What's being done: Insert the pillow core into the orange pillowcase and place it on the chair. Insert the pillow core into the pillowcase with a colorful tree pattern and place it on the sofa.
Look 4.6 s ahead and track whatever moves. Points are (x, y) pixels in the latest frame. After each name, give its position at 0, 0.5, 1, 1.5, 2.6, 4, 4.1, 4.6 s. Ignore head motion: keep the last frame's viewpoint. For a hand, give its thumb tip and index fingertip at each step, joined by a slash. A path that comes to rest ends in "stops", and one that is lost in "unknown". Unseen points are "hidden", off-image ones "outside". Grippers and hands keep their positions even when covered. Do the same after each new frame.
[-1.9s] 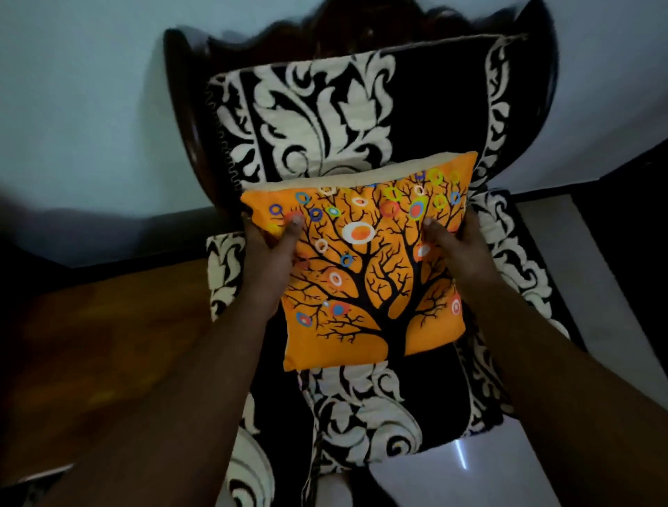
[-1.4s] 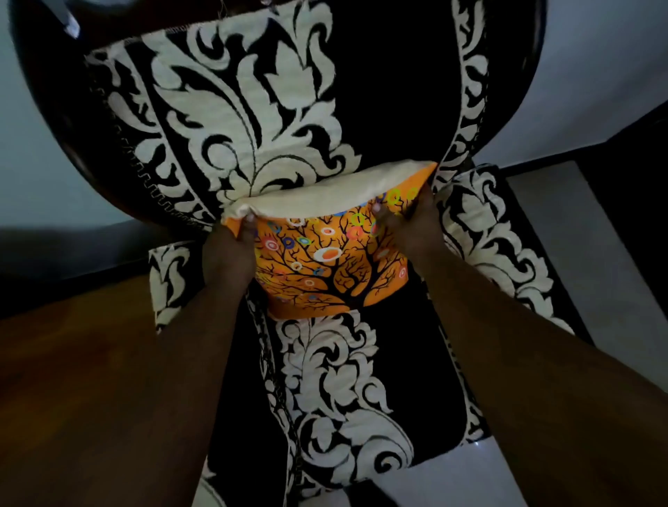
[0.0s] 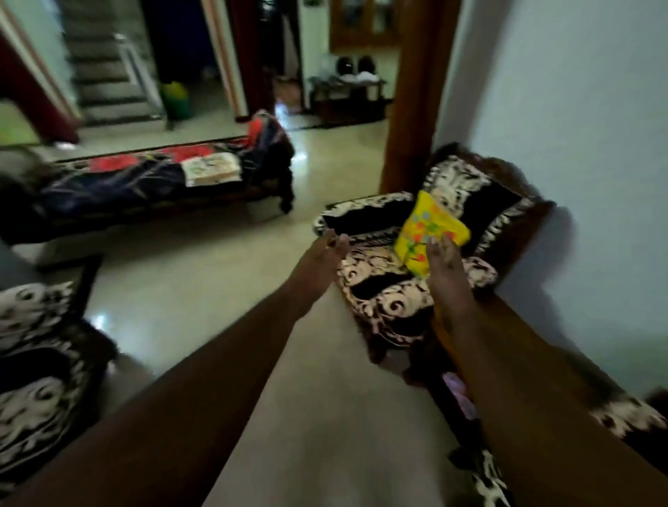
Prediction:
cream pillowcase with colorful tree pattern: (211, 168) (211, 168) (211, 168) (211, 168) (211, 168) (173, 150) (167, 152) (128, 154)
left hand: (344, 240)/(336, 233) (171, 195)/(165, 197) (183, 160)/(173, 166) (172, 132)/(168, 144) (179, 129)/(176, 137) (153, 128)/(151, 128) (142, 126)/(141, 125) (107, 117)/(76, 121)
right hand: (430, 232)/(438, 229) (242, 173)/(260, 168) (233, 138)/(248, 140) (218, 123)/(229, 128) (200, 125)/(206, 128) (163, 124)/(158, 123) (155, 127)/(148, 124) (91, 118)/(85, 116)

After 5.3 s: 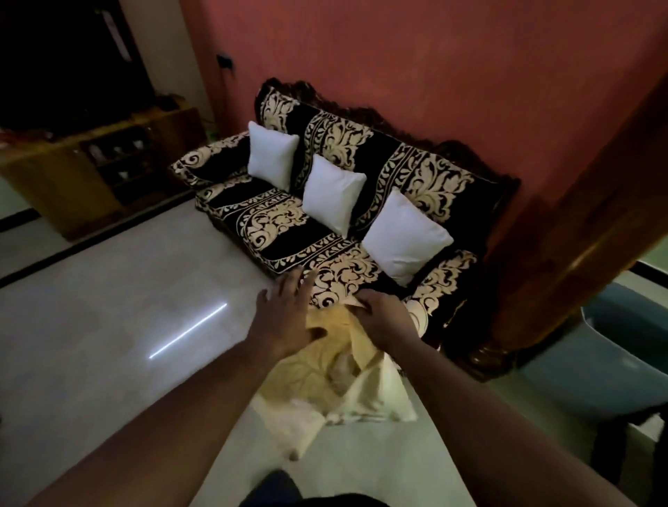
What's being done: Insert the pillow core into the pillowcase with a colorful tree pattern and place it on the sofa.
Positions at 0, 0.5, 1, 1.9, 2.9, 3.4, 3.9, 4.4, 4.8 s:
cream pillowcase with colorful tree pattern: (332, 374) (325, 270) (332, 232) (333, 222) (266, 212) (296, 197) (313, 143) (307, 140) (302, 116)
white pillow core: (404, 237) (404, 237) (404, 237) (390, 231) (324, 203) (340, 194) (349, 213) (337, 211) (338, 198)
left hand: (325, 328)/(309, 269) (292, 218)/(286, 222) (321, 193)/(314, 201) (325, 195)/(311, 200) (271, 169)/(263, 182) (312, 166)/(309, 176) (342, 153)/(339, 158) (326, 144)/(321, 147) (339, 134)/(336, 124)
right hand: (349, 307)/(353, 303) (377, 243)/(377, 238) (370, 221)/(384, 221) (391, 227)/(400, 222) (367, 204)/(359, 190) (349, 208)/(346, 163) (338, 182)/(339, 182) (321, 174)/(321, 157) (327, 159)/(329, 165)

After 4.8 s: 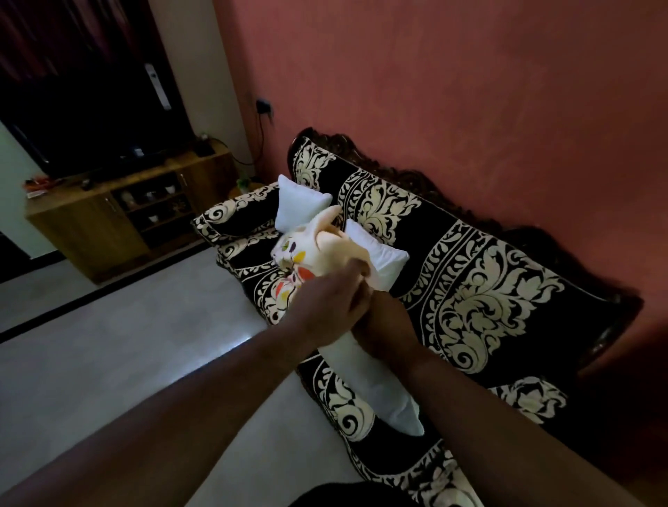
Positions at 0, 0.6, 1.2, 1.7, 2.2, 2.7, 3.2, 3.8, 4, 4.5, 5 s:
cream pillowcase with colorful tree pattern: (315, 254) (326, 235) (331, 235) (305, 245) (315, 305) (312, 263) (324, 246) (337, 286) (348, 289) (344, 268) (385, 228)
white pillow core: (365, 368) (353, 347) (377, 335) (350, 345) (372, 334) (370, 365) (377, 302) (389, 324) (404, 304) (397, 287) (341, 301)
left hand: (372, 290)/(367, 273) (376, 278)/(371, 271) (367, 275)/(347, 264) (308, 259)/(311, 263) (329, 270)/(339, 263) (376, 280)/(381, 281) (319, 312)/(320, 298) (328, 315)/(327, 314) (349, 355)/(353, 347) (364, 320)/(344, 301) (321, 304)/(322, 298)
right hand: (352, 306)/(355, 312) (357, 271)/(356, 260) (368, 269)/(365, 242) (402, 315)/(397, 294) (380, 294)/(392, 266) (363, 301)/(367, 279) (398, 256)/(402, 242) (386, 337)/(409, 326) (412, 304)/(425, 308) (391, 308)/(412, 303) (377, 331)/(379, 315)

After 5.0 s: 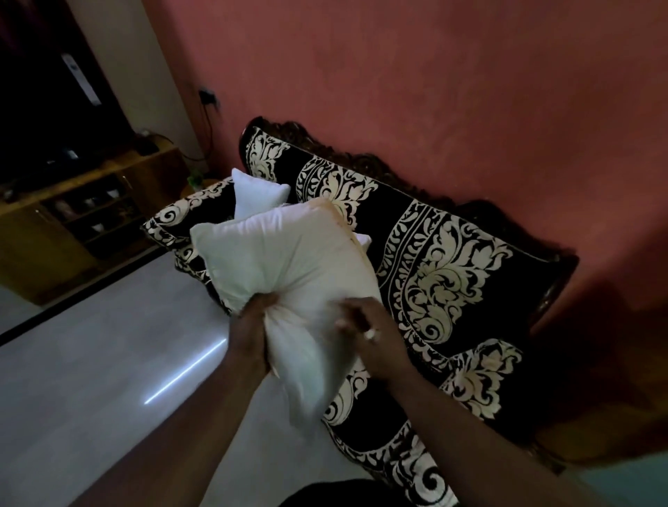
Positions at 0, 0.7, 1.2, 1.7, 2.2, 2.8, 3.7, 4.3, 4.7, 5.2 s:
cream pillowcase with colorful tree pattern: (336, 214) (354, 250) (362, 287) (368, 304) (368, 296) (362, 286) (353, 305) (318, 386) (335, 352) (330, 436)
white pillow core: (297, 293) (288, 315) (291, 321) (296, 329) (293, 324) (294, 326) (280, 334) (274, 334) (278, 321) (278, 349)
left hand: (278, 298)/(280, 292) (253, 307)/(256, 304) (258, 302)/(243, 296) (263, 310)/(250, 304) (256, 305)/(241, 293) (266, 308)/(254, 295) (250, 316)/(238, 299) (233, 310)/(230, 301) (249, 308)/(237, 298) (272, 347)/(244, 339)
right hand: (337, 318)/(338, 302) (374, 308)/(367, 310) (379, 317)/(379, 319) (381, 336)/(385, 332) (377, 324)/(374, 328) (376, 330)/(374, 313) (361, 366)/(358, 334) (308, 467)/(299, 427) (311, 438)/(304, 401) (313, 391)/(320, 382)

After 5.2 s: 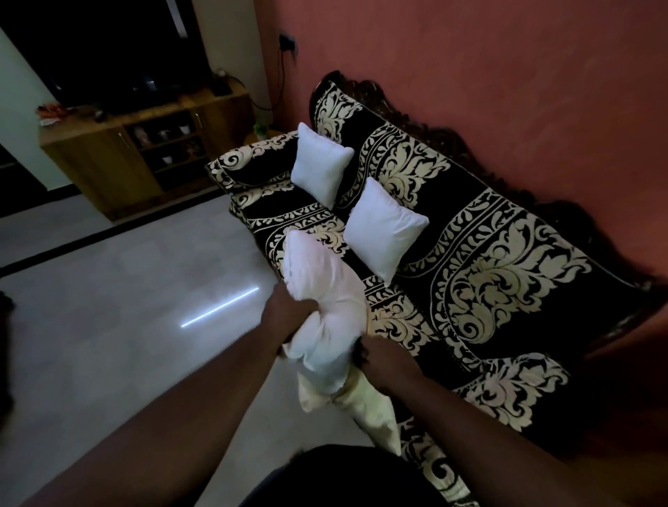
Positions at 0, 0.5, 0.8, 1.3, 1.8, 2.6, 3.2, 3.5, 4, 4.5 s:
cream pillowcase with colorful tree pattern: (360, 402) (309, 375) (305, 341) (308, 358) (271, 405) (339, 413) (338, 407) (346, 391) (340, 404) (338, 409)
white pillow core: (326, 308) (294, 282) (280, 256) (285, 267) (285, 275) (328, 316) (342, 309) (338, 304) (356, 307) (358, 324)
left hand: (322, 305)/(295, 291) (303, 295)/(296, 289) (280, 256)/(274, 252) (285, 260)/(283, 252) (291, 286)/(283, 273) (339, 334)/(307, 315) (338, 340)/(337, 306) (324, 335)/(333, 296) (337, 350)/(332, 318) (332, 362)/(330, 337)
right hand: (352, 357)/(359, 350) (294, 442)/(297, 414) (346, 361)/(346, 340) (362, 378)/(344, 337) (306, 377)/(299, 358) (334, 382)/(326, 364) (355, 410)/(356, 377) (380, 382)/(375, 359) (343, 362)/(340, 353) (397, 407)/(383, 373)

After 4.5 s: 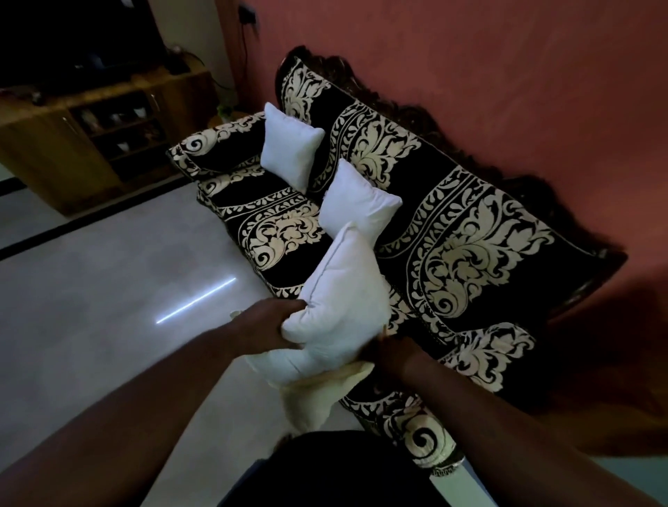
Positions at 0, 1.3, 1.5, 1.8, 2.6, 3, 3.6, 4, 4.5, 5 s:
cream pillowcase with colorful tree pattern: (318, 393) (317, 392) (347, 403) (366, 372) (339, 380) (334, 365) (396, 307) (374, 404) (325, 407) (333, 404)
white pillow core: (334, 308) (317, 311) (330, 349) (335, 362) (311, 347) (291, 341) (343, 304) (318, 322) (327, 299) (338, 314)
left hand: (309, 348)/(306, 323) (338, 322)/(337, 282) (334, 338)/(343, 301) (341, 363)/(355, 340) (350, 336)/(354, 295) (333, 337)/(334, 316) (374, 291)/(356, 249) (325, 314)/(306, 310) (318, 312)/(304, 299) (306, 302)/(308, 316)
right hand: (376, 386)/(362, 354) (350, 359)/(349, 348) (394, 391)/(384, 362) (412, 340)/(388, 319) (381, 347)/(374, 343) (350, 337)/(345, 333) (328, 368)/(332, 362) (347, 332)/(346, 333) (301, 373)/(310, 372) (328, 376)/(332, 366)

